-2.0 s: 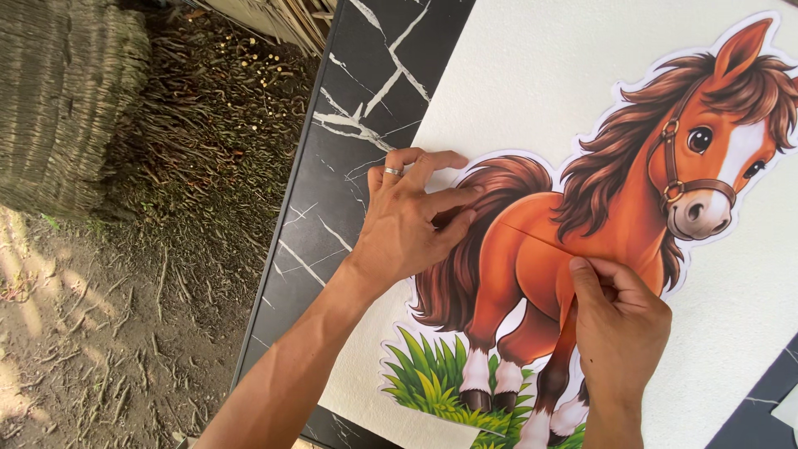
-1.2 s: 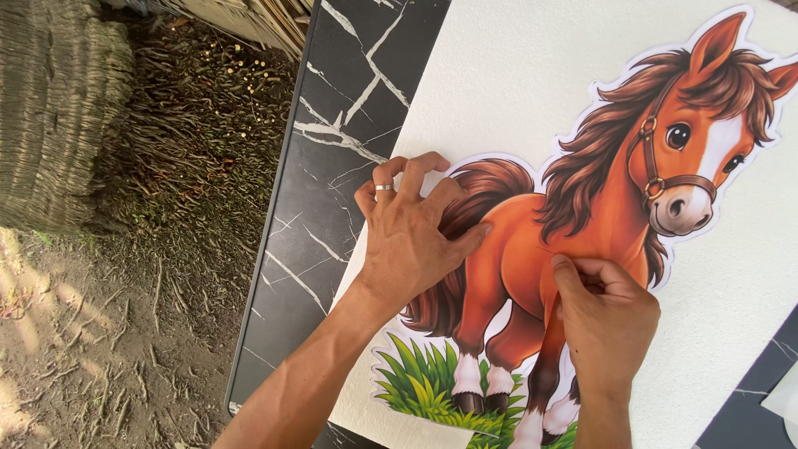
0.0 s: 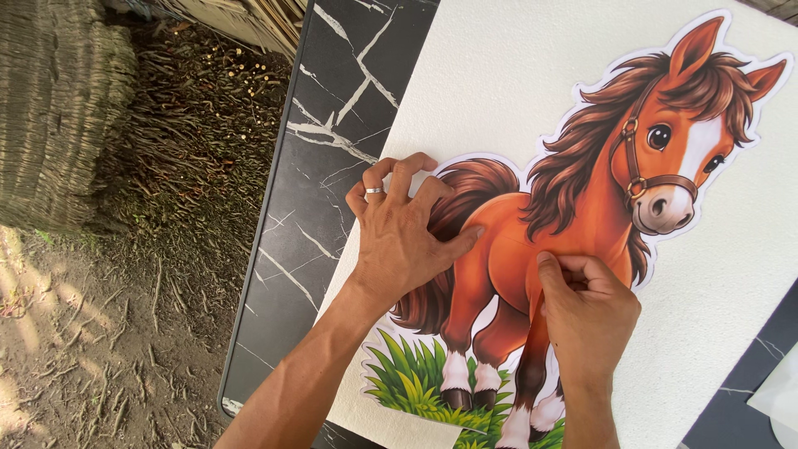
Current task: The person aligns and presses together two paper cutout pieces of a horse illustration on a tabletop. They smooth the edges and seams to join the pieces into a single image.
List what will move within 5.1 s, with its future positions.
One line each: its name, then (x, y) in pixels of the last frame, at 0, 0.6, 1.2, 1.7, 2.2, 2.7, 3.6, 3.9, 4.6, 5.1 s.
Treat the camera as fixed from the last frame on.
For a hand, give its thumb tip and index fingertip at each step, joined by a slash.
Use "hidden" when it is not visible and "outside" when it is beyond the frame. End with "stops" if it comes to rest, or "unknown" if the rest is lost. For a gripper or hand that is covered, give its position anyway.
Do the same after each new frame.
left hand: (476, 237)/(449, 198) (502, 237)/(448, 193) (466, 229)/(446, 193) (431, 243)/(434, 226) (412, 212)/(405, 204) (409, 200)/(389, 182) (411, 203)/(381, 179) (410, 205)/(379, 182) stops
right hand: (547, 254)/(546, 264) (544, 253)/(545, 263) (548, 255)/(550, 267) (569, 294)/(568, 284) (550, 270)/(560, 258) (550, 260)/(577, 258) (545, 254)/(569, 264) (547, 257)/(570, 268) (544, 261)/(567, 272) (541, 259)/(563, 268)

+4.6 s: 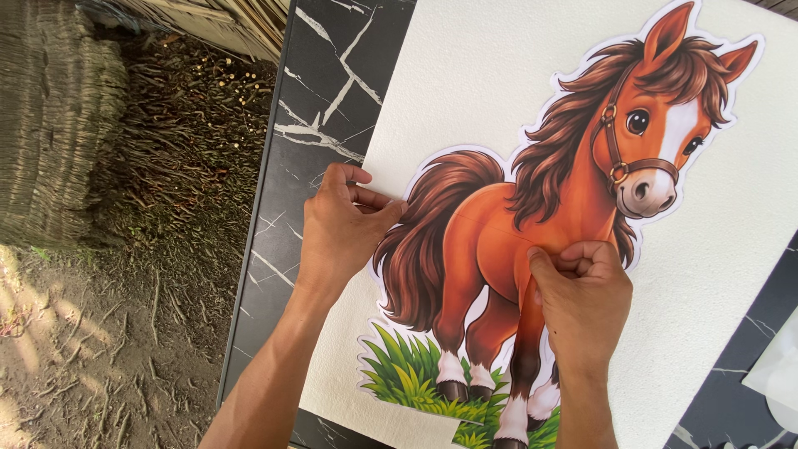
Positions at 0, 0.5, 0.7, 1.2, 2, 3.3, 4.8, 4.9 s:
paper cutout piece with horse hind legs, tail and grass: (449, 329) (448, 328) (449, 328) (449, 328) (447, 325) (462, 344) (457, 344) (455, 342)
left hand: (400, 202)/(369, 180) (398, 203)/(367, 180) (398, 202)/(368, 180) (399, 200)/(370, 179) (394, 211)/(405, 193) (505, 286)/(524, 233) (488, 281)/(532, 249) (504, 290)/(537, 257)
right hand: (536, 249)/(559, 259) (533, 248)/(555, 255) (534, 247)/(556, 254) (534, 247)/(557, 255) (533, 248)/(554, 257) (555, 257)/(561, 263) (557, 274)/(559, 259) (555, 273)/(558, 256)

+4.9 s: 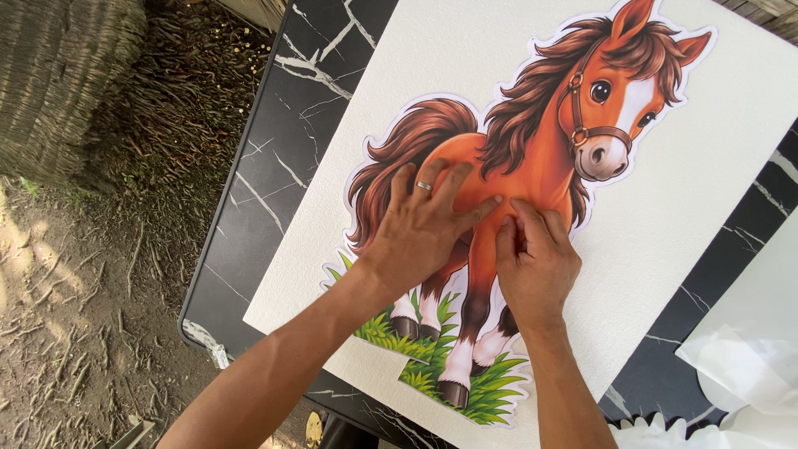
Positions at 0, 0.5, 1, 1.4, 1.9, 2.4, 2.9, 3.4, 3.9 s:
left hand: (461, 229)/(494, 197) (447, 210)/(490, 186) (436, 224)/(479, 194) (343, 272)/(332, 231) (339, 268)/(337, 245) (328, 284)/(338, 251) (319, 309)/(321, 277) (321, 314)/(315, 278) (320, 307)/(316, 277)
right hand: (510, 220)/(514, 201) (507, 218)/(510, 205) (496, 221)/(498, 204) (495, 225)/(482, 203) (480, 212)/(509, 194) (465, 224)/(506, 195) (457, 242)/(498, 200) (449, 256)/(499, 201) (439, 273)/(491, 206)

